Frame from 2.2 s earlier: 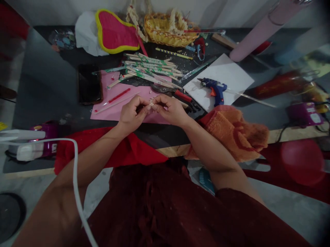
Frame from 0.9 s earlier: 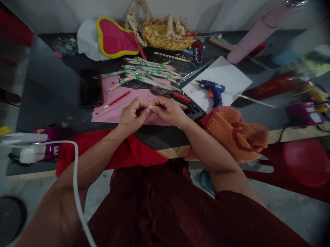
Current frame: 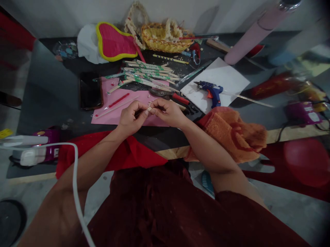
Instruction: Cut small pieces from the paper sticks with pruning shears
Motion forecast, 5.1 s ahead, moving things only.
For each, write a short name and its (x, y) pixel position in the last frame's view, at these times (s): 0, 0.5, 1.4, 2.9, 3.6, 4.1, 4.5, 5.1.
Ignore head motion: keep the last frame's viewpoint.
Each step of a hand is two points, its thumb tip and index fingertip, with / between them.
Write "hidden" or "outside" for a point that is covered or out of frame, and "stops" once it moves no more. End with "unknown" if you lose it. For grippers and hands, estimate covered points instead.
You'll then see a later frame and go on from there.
short paper stick piece: (149, 108) (149, 109) (149, 108) (149, 109) (149, 109) (149, 107) (138, 99) (136, 96)
left hand: (149, 113)/(146, 111) (149, 113)/(147, 111) (149, 112)/(147, 112) (148, 112)/(148, 112) (148, 113)/(148, 113) (147, 111)/(148, 111) (140, 101)/(140, 104) (138, 99)/(137, 102)
right hand: (150, 111)/(152, 112) (150, 111)/(152, 112) (151, 111)/(152, 112) (151, 111)/(152, 112) (151, 111)/(152, 112) (153, 111)/(151, 110) (167, 100)/(170, 100) (171, 97)/(174, 101)

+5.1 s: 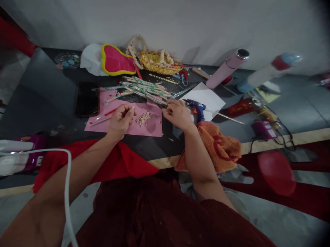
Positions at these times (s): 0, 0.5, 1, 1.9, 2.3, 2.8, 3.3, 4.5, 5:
red-handled pruning shears: (165, 107) (166, 96) (149, 109) (146, 111) (148, 111) (147, 111) (149, 110) stops
right hand: (163, 110)/(166, 114) (164, 111)/(160, 105) (158, 120)/(152, 114) (153, 121)/(149, 113) (152, 120)/(150, 105) (153, 119)/(150, 105) (154, 119)/(151, 101) (153, 118)/(151, 103) (154, 118)/(150, 112)

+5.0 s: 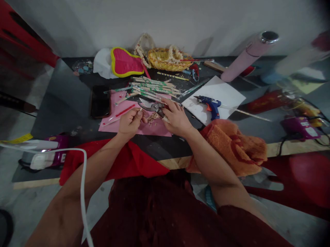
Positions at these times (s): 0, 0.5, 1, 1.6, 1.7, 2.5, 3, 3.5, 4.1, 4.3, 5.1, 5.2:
right hand: (164, 118)/(159, 112) (161, 119)/(158, 112) (160, 117)/(160, 102) (162, 119)/(159, 104) (162, 119)/(159, 104) (161, 118)/(160, 98) (162, 119)/(159, 104) (160, 118)/(160, 99) (160, 119)/(158, 111) stops

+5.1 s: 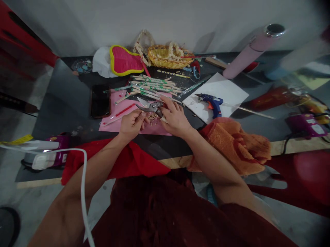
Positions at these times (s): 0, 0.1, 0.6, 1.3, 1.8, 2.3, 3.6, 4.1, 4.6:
short paper stick piece: (143, 111) (142, 112) (143, 111) (143, 112) (142, 112) (144, 113) (144, 115) (145, 119) (145, 113)
left hand: (146, 113)/(148, 119) (146, 113)/(147, 121) (146, 113)/(147, 120) (146, 114)/(148, 122) (146, 113)/(148, 120) (145, 115)/(146, 123) (147, 116)/(147, 122) (150, 120)/(149, 124) (147, 114)/(148, 120)
right hand: (160, 119)/(157, 110) (160, 120)/(157, 110) (159, 119)/(157, 110) (159, 119)/(157, 111) (160, 119)/(157, 110) (159, 119)/(159, 101) (163, 118)/(159, 99) (164, 120)/(157, 103) (163, 118)/(159, 102)

